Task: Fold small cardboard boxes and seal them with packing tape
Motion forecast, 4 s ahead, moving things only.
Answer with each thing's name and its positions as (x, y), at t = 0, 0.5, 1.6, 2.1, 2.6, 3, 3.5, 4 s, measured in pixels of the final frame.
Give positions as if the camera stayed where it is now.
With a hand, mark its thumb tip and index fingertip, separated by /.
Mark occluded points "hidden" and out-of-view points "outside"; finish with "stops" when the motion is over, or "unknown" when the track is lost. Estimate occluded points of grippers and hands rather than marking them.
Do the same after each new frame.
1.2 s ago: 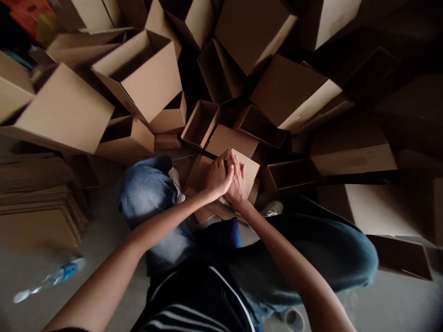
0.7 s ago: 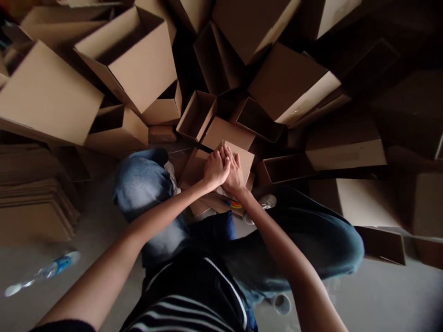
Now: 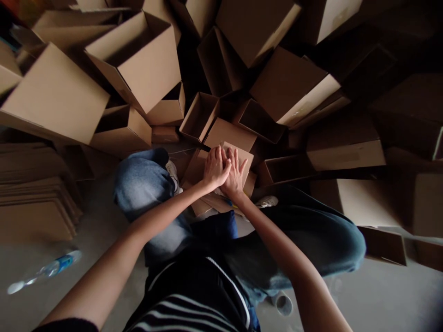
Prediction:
right hand: (220, 165)/(221, 149) (228, 165)/(225, 149) (212, 182)/(212, 159) (209, 183)/(202, 170) (225, 167)/(214, 153) (238, 158)/(237, 143) (233, 158)/(231, 147) (231, 159)/(232, 147)

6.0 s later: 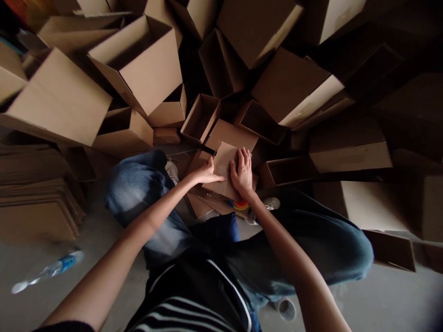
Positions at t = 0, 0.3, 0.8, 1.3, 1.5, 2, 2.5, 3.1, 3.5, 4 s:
left hand: (226, 180)/(210, 155) (229, 177)/(211, 154) (225, 180)/(214, 155) (220, 164)/(213, 156) (220, 165)/(212, 157) (221, 164)/(215, 158) (225, 169)/(214, 157) (225, 166)/(214, 157) (224, 165)/(214, 157) (226, 169)/(214, 158)

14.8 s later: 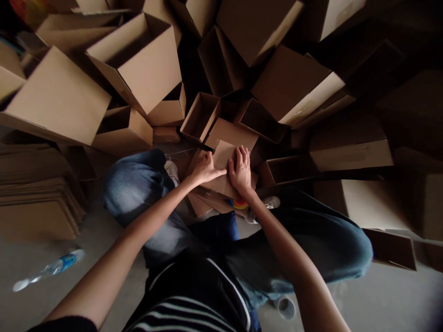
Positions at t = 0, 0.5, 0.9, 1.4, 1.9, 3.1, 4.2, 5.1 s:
left hand: (226, 171)/(214, 157) (223, 165)/(214, 156) (225, 168)/(215, 157) (223, 166)/(213, 155) (226, 169)/(213, 156) (225, 167)/(210, 152) (224, 166)/(211, 152) (225, 179)/(229, 162)
right hand: (231, 160)/(235, 147) (230, 160)/(235, 147) (230, 160)/(235, 147) (231, 160)/(235, 147) (231, 159)/(235, 146) (230, 160)/(235, 147) (231, 159)/(235, 143) (225, 162)/(223, 148)

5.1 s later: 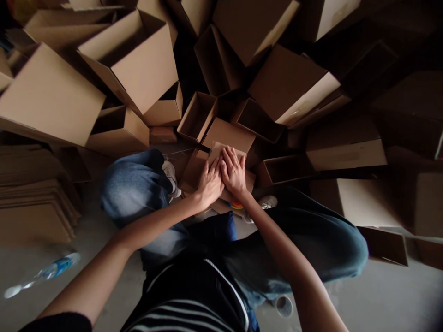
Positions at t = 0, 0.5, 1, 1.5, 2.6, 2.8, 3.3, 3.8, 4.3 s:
left hand: (222, 180)/(226, 163) (219, 200)/(224, 170) (225, 196)/(227, 164) (229, 196)/(228, 164) (225, 186)/(229, 165) (225, 187)/(228, 165) (221, 191)/(225, 163) stops
right hand: (223, 163)/(221, 148) (221, 163)/(221, 149) (228, 161)/(225, 149) (229, 162)/(241, 148) (230, 164)/(230, 149) stops

